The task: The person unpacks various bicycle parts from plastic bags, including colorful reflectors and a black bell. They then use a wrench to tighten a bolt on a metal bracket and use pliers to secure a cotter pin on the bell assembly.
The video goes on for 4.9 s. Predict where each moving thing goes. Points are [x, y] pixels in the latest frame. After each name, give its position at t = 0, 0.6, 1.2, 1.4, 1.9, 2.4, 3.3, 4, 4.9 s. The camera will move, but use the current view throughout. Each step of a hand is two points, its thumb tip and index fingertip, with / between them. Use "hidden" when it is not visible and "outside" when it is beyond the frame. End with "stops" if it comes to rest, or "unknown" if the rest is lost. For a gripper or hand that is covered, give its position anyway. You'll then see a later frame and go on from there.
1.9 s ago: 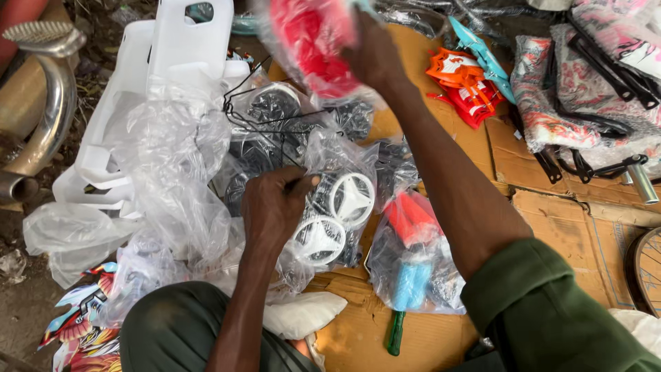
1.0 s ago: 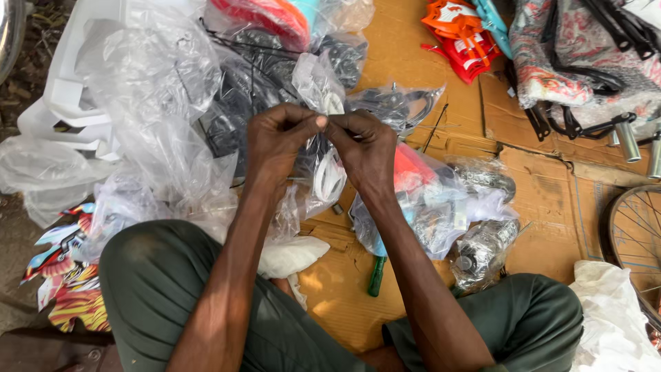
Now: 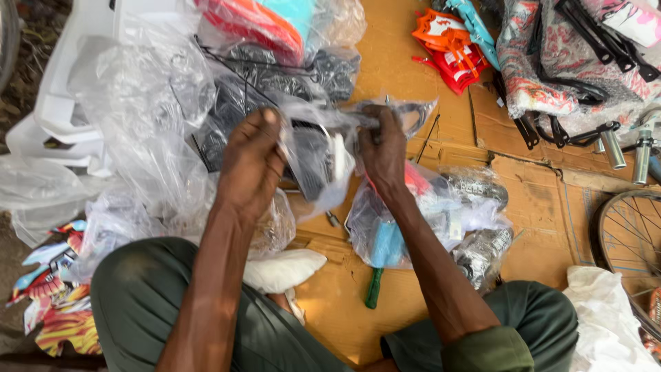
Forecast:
clear plastic training-wheel bag: [315, 155] [298, 144] [300, 160] [323, 163] [322, 168] [330, 184] [383, 149] [268, 174] [249, 265]
bag of red and blue accessories: [408, 217] [408, 217] [438, 192] [447, 189] [448, 195] stops
left hand: [279, 121]/[287, 121] [225, 104]/[239, 103] [232, 109]/[246, 101] [289, 124]/[298, 117] [290, 146]/[261, 123] [293, 230]/[275, 187] [311, 134]/[304, 134] [273, 116]/[273, 122] [341, 194]/[339, 162]
right hand: [363, 128]/[363, 114] [362, 167]/[361, 166] [393, 203]/[405, 157] [391, 192]/[406, 157] [338, 197]/[353, 172] [332, 118]/[335, 119] [499, 99]/[498, 100] [280, 180]/[294, 142] [246, 249]/[248, 246]

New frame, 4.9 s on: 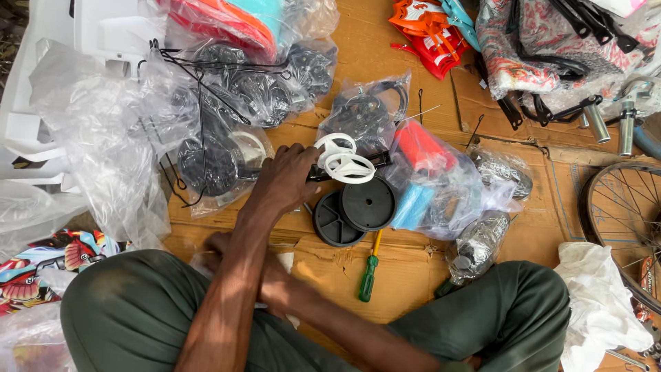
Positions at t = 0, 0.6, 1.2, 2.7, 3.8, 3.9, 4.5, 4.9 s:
clear plastic training-wheel bag: [232, 271] outside stops
white three-spoke hubcap: [349, 168] [345, 147] [358, 143] [285, 163] stops
white three-spoke hubcap: [335, 150] [335, 150] [339, 131] [304, 138] stops
black metal training-wheel bracket: [346, 168] [314, 174] [266, 149] [257, 128] [252, 144] [254, 150] stops
small clear hardware packet: hidden hidden hidden hidden [305, 176] [310, 176] [305, 172] [318, 181]
left hand: [319, 190]/[315, 158] [299, 188]/[292, 177] [236, 170]/[245, 149] [240, 155]/[236, 144] [283, 151]/[268, 146] [306, 164]/[289, 158] [317, 180]/[311, 165] [319, 190]/[315, 174]
right hand: [226, 255]/[228, 252] [347, 141]/[349, 129] [355, 141]/[363, 135] [319, 181]/[320, 177] [320, 185]/[322, 181] [317, 179]/[321, 177] [319, 176]/[320, 177] [327, 166]/[326, 171]

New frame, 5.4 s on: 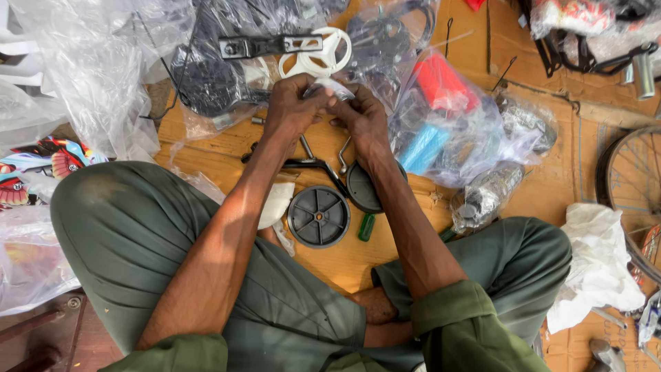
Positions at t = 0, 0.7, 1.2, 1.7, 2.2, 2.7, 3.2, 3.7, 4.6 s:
black plastic training wheel: [373, 185] [373, 185] [373, 185] [373, 185] [373, 185] [368, 188] [371, 204] [374, 80] [341, 68]
black metal training-wheel bracket: [305, 163] [305, 163] [305, 163] [305, 163] [305, 163] [304, 169] [284, 81] [252, 16] [241, 6]
small clear hardware packet: [333, 89] [365, 94] [301, 63] [326, 87] hidden hidden hidden hidden hidden
left hand: [330, 92]/[327, 94] [363, 109]/[367, 98] [308, 69]/[304, 72] [327, 83]/[324, 88] [246, 31]/outside [309, 181]/[303, 147] [288, 102]/[284, 108] [296, 38]/[271, 21] [285, 24]/[251, 1]
right hand: [331, 99]/[331, 88] [360, 94]/[351, 84] [345, 119]/[342, 114] [359, 105]/[356, 99] [350, 163]/[352, 126] [375, 220]/[353, 163] [370, 243]/[358, 156] [372, 99]/[382, 50] [347, 74]/[363, 34]

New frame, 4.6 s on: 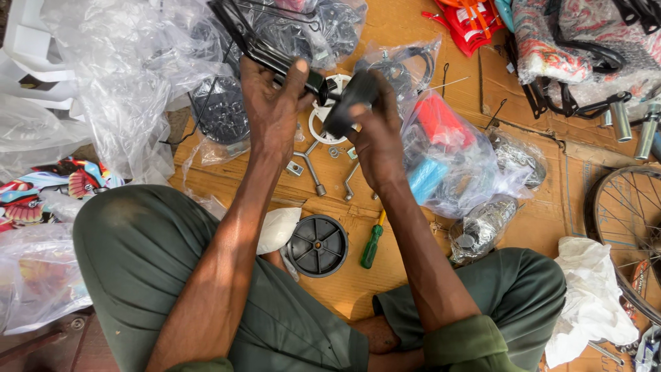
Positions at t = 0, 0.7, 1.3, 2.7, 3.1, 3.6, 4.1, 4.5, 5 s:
black plastic training wheel: [351, 104] [338, 92] [331, 90] [318, 78] [316, 82] [308, 88] [314, 94] [322, 102] [317, 102]
black metal training-wheel bracket: [266, 52] [256, 50] [249, 53] [232, 43] [231, 41] [227, 35] [237, 32] [246, 33] [243, 45]
small metal washer: [334, 152] [334, 152] [334, 152] [335, 159] [343, 156] [327, 168] [331, 171] [325, 110] [317, 108]
left hand: [303, 67]/[273, 46] [297, 64]/[262, 43] [287, 64]/[288, 86] [276, 53]/[276, 76] [277, 54]/[279, 76] [263, 48]/[280, 61] [274, 49]/[291, 63] [285, 55]/[299, 66] [278, 61]/[291, 79]
right hand: [357, 110]/[370, 75] [334, 105]/[363, 59] [314, 133]/[356, 53] [335, 159]/[340, 157] [348, 156]/[346, 152] [343, 159]/[346, 158] [334, 168]/[334, 168] [330, 110]/[334, 109] [318, 118]/[322, 102]

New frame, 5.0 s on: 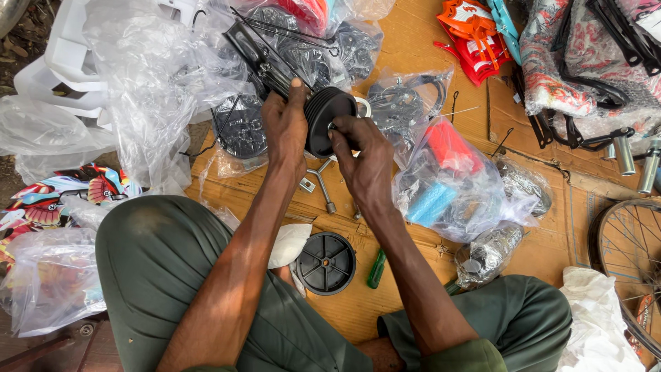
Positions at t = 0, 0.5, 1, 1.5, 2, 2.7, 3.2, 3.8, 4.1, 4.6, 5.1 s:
black plastic training wheel: [330, 122] [328, 113] [345, 103] [349, 103] [345, 105] [346, 109] [345, 114] [339, 129] [336, 130] [333, 139] [334, 131]
black metal training-wheel bracket: [266, 67] [258, 69] [277, 70] [290, 53] [286, 53] [292, 56] [291, 60] [298, 63] [294, 64] [288, 76] [287, 70]
small metal washer: [332, 127] [330, 116] [349, 106] hidden hidden hidden hidden [341, 131] [338, 133] stops
small metal nut: hidden [346, 176] [368, 139] [358, 112] [353, 113] [353, 116] [352, 117] [341, 129] stops
left hand: [296, 82]/[306, 99] [305, 76]/[306, 103] [337, 101]/[305, 75] [352, 111]/[279, 51] [350, 111]/[277, 48] [349, 116]/[277, 50] [343, 121]/[281, 62] [346, 86]/[312, 61] [343, 90]/[316, 71] [347, 92]/[288, 63] [345, 94]/[287, 73]
right hand: [332, 137]/[336, 122] [352, 177]/[346, 173] [374, 139]/[375, 130] [370, 108]/[376, 104] [361, 109]/[368, 101] [358, 114]/[360, 110] [357, 115]/[356, 109] [344, 124]/[344, 114] [340, 125]/[344, 123] [342, 127]/[346, 122] [343, 130]/[346, 126]

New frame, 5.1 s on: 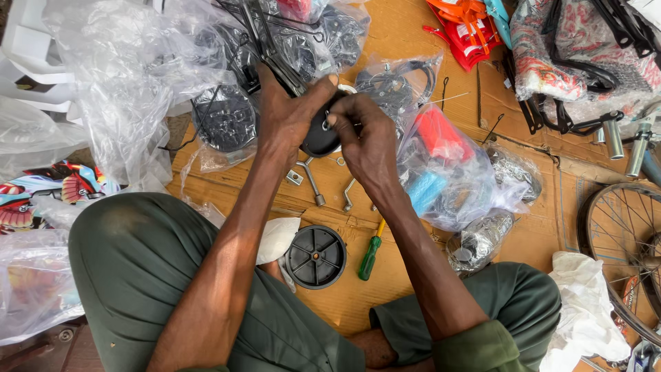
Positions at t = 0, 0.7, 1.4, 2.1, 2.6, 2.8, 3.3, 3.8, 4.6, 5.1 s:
bag of red and blue accessories: [446, 167] [446, 167] [446, 167] [446, 167] [446, 167] [446, 167] [444, 168] [482, 141] [474, 127] [474, 127]
black plastic training wheel: [323, 122] [322, 124] [319, 130] [318, 127] [318, 126] [323, 119] [325, 109] [320, 101] [317, 107] [316, 105]
black metal training-wheel bracket: [272, 57] [272, 57] [271, 60] [268, 59] [268, 60] [264, 58] [265, 57] [253, 46] [256, 37] [249, 30]
small metal washer: [326, 125] hidden hidden hidden hidden [324, 121] [328, 111] [324, 104] [318, 110] [317, 107]
small metal nut: [327, 123] hidden hidden [322, 127] [321, 131] [324, 119] [328, 111] [324, 104] [318, 110] [317, 106]
steel pliers: [378, 203] [378, 203] [378, 203] [378, 203] [378, 203] [378, 203] [378, 203] [378, 203] [444, 183] [526, 131]
left hand: [333, 83]/[273, 60] [330, 84]/[256, 54] [332, 92]/[255, 52] [332, 90]/[276, 60] [335, 90]/[267, 58] [330, 80]/[282, 60] [327, 100]/[283, 60] [320, 92]/[233, 50] [295, 64]/[253, 48] [292, 59]/[267, 33]
right hand: [332, 120]/[336, 116] [328, 121]/[330, 114] [331, 127]/[330, 118] [327, 122]/[329, 115] [332, 128]/[329, 122] [347, 132]/[352, 117] [423, 182]/[432, 159] [507, 131]/[507, 115] [428, 176]/[424, 175] [506, 195]/[539, 134]

